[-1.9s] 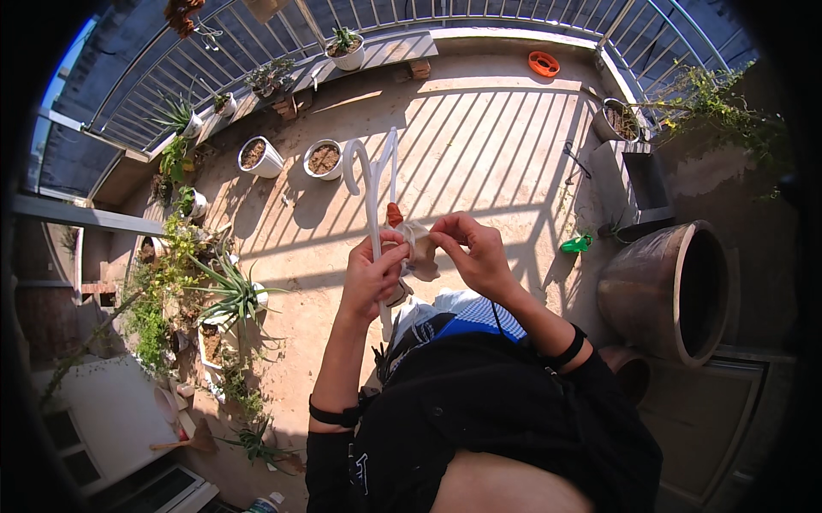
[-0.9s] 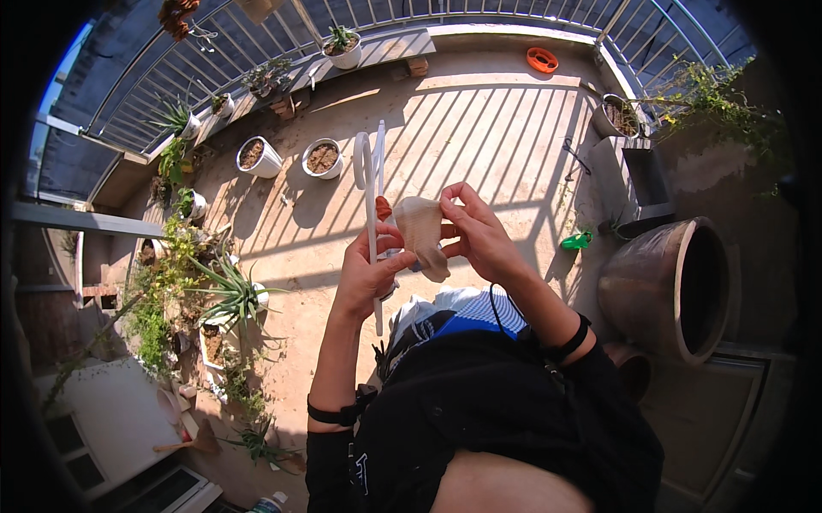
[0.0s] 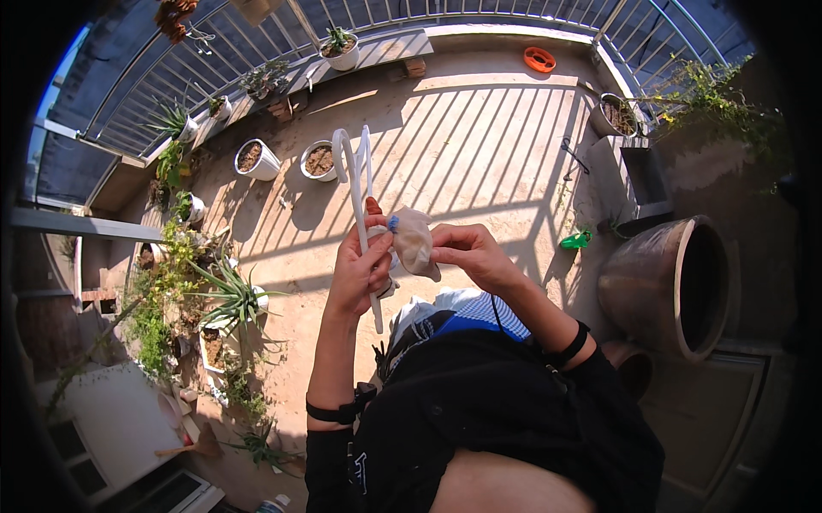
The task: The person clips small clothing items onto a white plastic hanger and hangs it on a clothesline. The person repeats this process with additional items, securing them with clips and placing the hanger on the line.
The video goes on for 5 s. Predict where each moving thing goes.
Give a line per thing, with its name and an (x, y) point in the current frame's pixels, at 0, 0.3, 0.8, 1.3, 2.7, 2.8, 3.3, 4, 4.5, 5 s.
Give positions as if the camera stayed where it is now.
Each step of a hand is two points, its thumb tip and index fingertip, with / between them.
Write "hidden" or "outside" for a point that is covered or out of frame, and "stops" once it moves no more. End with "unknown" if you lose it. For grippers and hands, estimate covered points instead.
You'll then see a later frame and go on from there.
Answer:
white plastic hanger with small socks: (362, 215) (365, 221) (360, 223) (363, 223) (392, 233) (392, 233) (381, 229) (377, 191) (334, 184) (294, 193)
beige sock with blue patch: (412, 240) (417, 248) (421, 252) (424, 255) (462, 229) (460, 223) (450, 213) (439, 189) (372, 182) (327, 186)
left hand: (386, 235)/(387, 224) (392, 237)/(390, 222) (391, 244)/(387, 225) (396, 250)/(392, 221) (390, 278)/(396, 298) (390, 279)/(396, 299) (379, 277)/(385, 296) (373, 242)/(390, 255) (340, 245)/(363, 248) (309, 240)/(333, 229)
right hand: (434, 254)/(422, 250) (437, 240)/(429, 238) (446, 221)/(442, 228) (438, 241)/(431, 225) (466, 215)/(446, 197) (467, 215)/(450, 198) (476, 207)/(474, 187) (470, 180)/(459, 160) unknown

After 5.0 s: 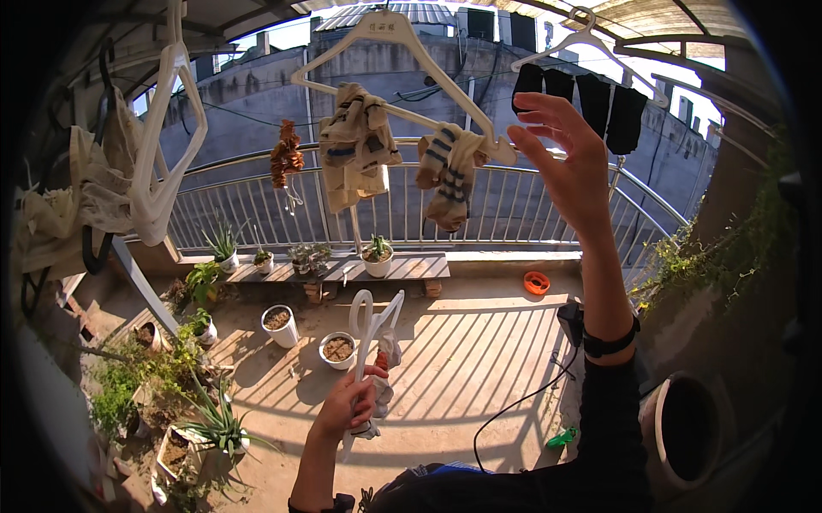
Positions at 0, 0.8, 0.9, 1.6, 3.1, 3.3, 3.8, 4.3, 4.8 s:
white plastic hanger with small socks: (366, 346) (340, 353) (341, 354) (332, 357) (365, 359) (376, 361) (411, 370) (422, 376) (427, 384)
beige sock with blue patch: (389, 349) (354, 355) (354, 356) (345, 361) (387, 364) (388, 357) (436, 371) (435, 371) (444, 377)
beige sock with thin black stripes: (356, 122) (378, 113) (377, 111) (362, 84) (437, 375) (424, 398) (442, 410) (447, 408) (447, 417)
left hand: (368, 379)/(384, 378) (339, 381)/(351, 386) (338, 382)/(350, 387) (330, 384)/(341, 390) (371, 386)/(377, 388) (390, 382)/(392, 385) (432, 405)/(424, 398) (441, 402)/(434, 406) (438, 411)/(438, 413)
right hand: (501, 131)/(513, 97) (399, 101)/(383, 81) (400, 98)/(387, 79) (360, 43)/(364, 41) (445, 348)/(448, 349) (436, 379)/(439, 381) (451, 395)/(450, 394) (468, 401)/(458, 400) (454, 411)/(456, 405)

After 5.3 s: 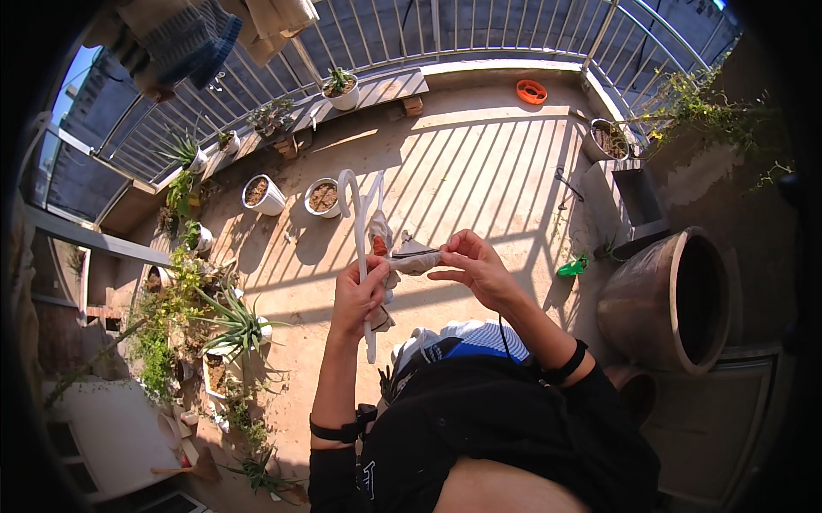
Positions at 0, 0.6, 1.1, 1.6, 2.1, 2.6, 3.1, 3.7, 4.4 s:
beige sock with blue patch: (380, 227) (387, 226) (386, 230) (373, 223) (397, 224) (394, 232) (388, 231) (398, 229) (398, 231)
beige sock with thin black stripes: (414, 258) (401, 280) (412, 275) (405, 272) (398, 276) (414, 259) (411, 273) (413, 285) (413, 285)
left hand: (384, 261)/(388, 266) (378, 265)/(381, 265) (387, 268)/(388, 268) (383, 264)/(377, 262) (388, 273)/(386, 257) (400, 291)/(395, 276) (383, 271)/(383, 266) (393, 282)/(394, 271) (382, 268)/(385, 265)
right hand: (446, 253)/(452, 248) (417, 264)/(406, 271) (429, 238)/(424, 249) (413, 291)/(408, 245) (413, 301)/(407, 244) (432, 252)/(427, 249) (433, 268)/(429, 266) (421, 276)/(419, 274) (435, 257)/(435, 260)

